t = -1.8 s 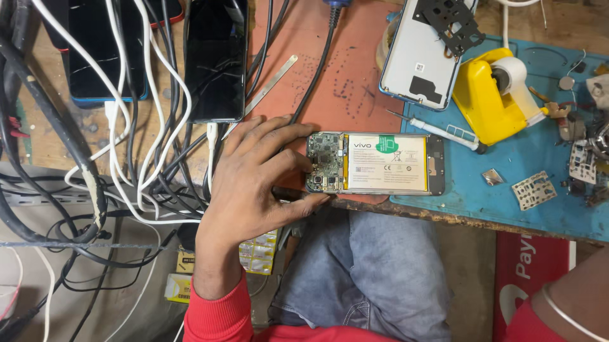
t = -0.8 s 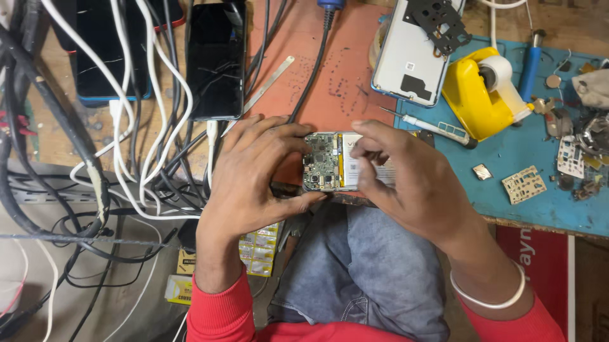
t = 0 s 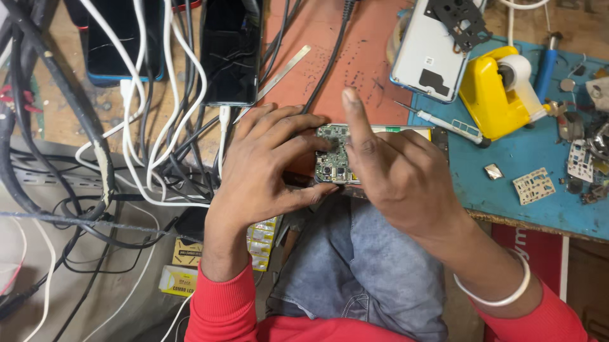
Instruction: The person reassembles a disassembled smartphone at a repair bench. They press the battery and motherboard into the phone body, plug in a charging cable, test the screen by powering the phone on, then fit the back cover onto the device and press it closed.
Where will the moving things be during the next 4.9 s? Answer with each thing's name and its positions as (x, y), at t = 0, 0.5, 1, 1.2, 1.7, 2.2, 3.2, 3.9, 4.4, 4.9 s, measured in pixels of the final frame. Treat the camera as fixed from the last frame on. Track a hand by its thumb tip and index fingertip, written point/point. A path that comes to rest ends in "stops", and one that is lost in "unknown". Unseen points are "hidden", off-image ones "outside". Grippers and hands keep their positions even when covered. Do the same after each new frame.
left hand: (331, 189)/(322, 146) (331, 189)/(325, 148) (332, 190)/(325, 147) (330, 190)/(324, 147) (333, 189)/(325, 148) (334, 190)/(326, 147) (332, 191)/(326, 148) (320, 192)/(303, 160) (272, 224)/(270, 226) (266, 192)/(259, 187)
right hand: (352, 147)/(349, 101) (354, 144)/(354, 95) (351, 144)/(373, 82) (348, 142)/(362, 89) (367, 151)/(377, 97) (377, 181)/(354, 144) (374, 187)/(360, 141) (370, 192)/(356, 145) (370, 186)/(357, 145) (366, 180)/(359, 142)

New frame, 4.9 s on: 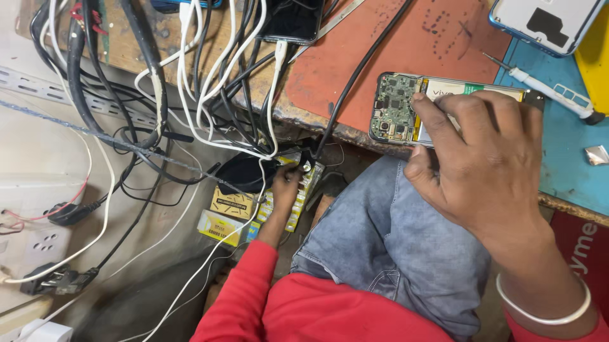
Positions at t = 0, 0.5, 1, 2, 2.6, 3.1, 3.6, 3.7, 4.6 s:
opened Vivo smartphone with exposed battery: (449, 112) (452, 117) (452, 117) (421, 125) (426, 147) (401, 115) stops
white cable with green-tipped plug: (261, 190) (264, 176) (402, 214) (499, 223) (471, 198) (488, 171) (485, 173) (480, 175) (478, 171)
left hand: (307, 153)/(300, 147) (307, 117)/(315, 121) (358, 205)/(374, 212) (496, 191)/(501, 95) (449, 214)/(475, 110) (447, 192)/(474, 107) (447, 194)/(470, 116) (447, 196)/(470, 118) (452, 199)/(482, 116)
right hand: (423, 148)/(424, 103) (434, 170)/(450, 129) (417, 225)/(438, 205) (502, 203)/(523, 192) (466, 206)/(494, 186) (476, 185)/(492, 162) (475, 189)/(490, 165) (470, 192)/(483, 168) (467, 187)/(483, 165)

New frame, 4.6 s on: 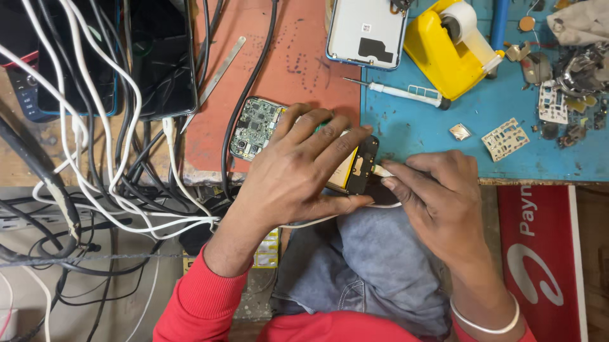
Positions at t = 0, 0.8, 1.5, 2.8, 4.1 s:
opened Vivo smartphone with exposed battery: (304, 145) (318, 152) stops
white cable with green-tipped plug: (383, 172) (402, 178) stops
left hand: (370, 204)/(364, 127) (339, 195)/(311, 163) (325, 185)/(275, 131) (320, 192)/(280, 125) (310, 190)/(280, 128)
right hand: (385, 185)/(388, 164) (394, 196)/(406, 161) (393, 197)/(405, 164) (393, 191)/(404, 163) (386, 184)/(395, 165)

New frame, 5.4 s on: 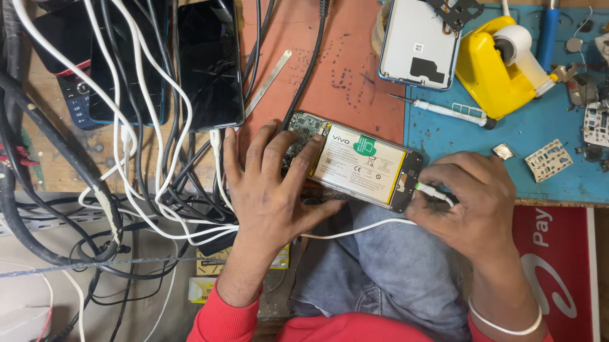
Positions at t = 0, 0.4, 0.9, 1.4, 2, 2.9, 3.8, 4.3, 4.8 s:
white cable with green-tipped plug: (431, 192) (428, 195) (366, 255) (335, 240) stops
blue smartphone with cracked screen: (128, 59) (128, 59) (128, 59) (128, 59) (128, 59) (80, 67) (66, 146) (124, 161) (165, 171)
left hand: (343, 201)/(317, 139) (342, 200)/(315, 138) (342, 204)/(298, 153) (100, 133)/(87, 127) (129, 131)/(109, 125) (68, 52)/(26, 22) outside/(83, 115) (61, 182)/(152, 128) (110, 191)/(185, 146)
right hand: (419, 191)/(428, 179) (419, 202)/(430, 187) (374, 258)/(386, 249) (355, 264)/(364, 251) (355, 262)/(365, 248) (355, 257)/(364, 245) (356, 257)/(364, 246) (352, 259)/(360, 248) (340, 268)/(346, 260)

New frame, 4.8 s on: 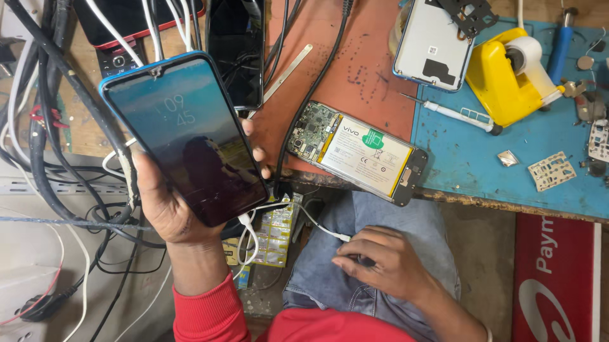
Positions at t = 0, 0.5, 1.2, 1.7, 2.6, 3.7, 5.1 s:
blue smartphone with cracked screen: (186, 139) (188, 140) (186, 159) (91, 71) hidden (161, 32) (161, 32)
white charging cable: (246, 222) (246, 222) (287, 213) (372, 208) (427, 185) (425, 183) (432, 186)
left hand: (131, 156)/(204, 124) (131, 159)/(191, 120) (140, 183)/(178, 124) (64, 58)/(36, 19) unknown
right hand: (338, 263)/(344, 255) (332, 264)/(338, 254) (276, 223)/(285, 201) (366, 223)/(373, 190) (432, 200)/(438, 182) stops

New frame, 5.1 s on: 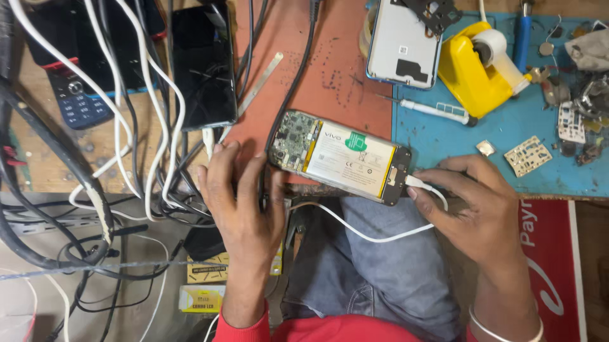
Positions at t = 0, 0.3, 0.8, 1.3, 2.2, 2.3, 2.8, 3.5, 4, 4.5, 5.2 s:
opened Vivo smartphone with exposed battery: (341, 157) (341, 157) (341, 157) (345, 159) (370, 134) (374, 142) (369, 146) (368, 150) (365, 156) (352, 167) (364, 190)
white charging cable: (417, 182) (420, 188) (420, 189) (408, 231) stops
left hand: (278, 174)/(260, 154) (264, 176)/(263, 158) (273, 178)/(266, 144) (276, 173)/(267, 147) (287, 142)/(285, 116) (295, 131)/(294, 105) (294, 128)/(294, 102) (294, 135)/(294, 106) (291, 126)/(269, 91) (349, 173)/(348, 149) (362, 207)/(359, 177)
right hand: (415, 196)/(424, 173) (414, 200)/(426, 175) (414, 200)/(427, 177) (391, 219)/(425, 165) (438, 168)/(437, 158) (451, 156)/(440, 164) (451, 155)/(436, 173) (448, 161)/(438, 178) (416, 207)/(429, 182) (414, 206)/(429, 173) (391, 182)/(393, 140)

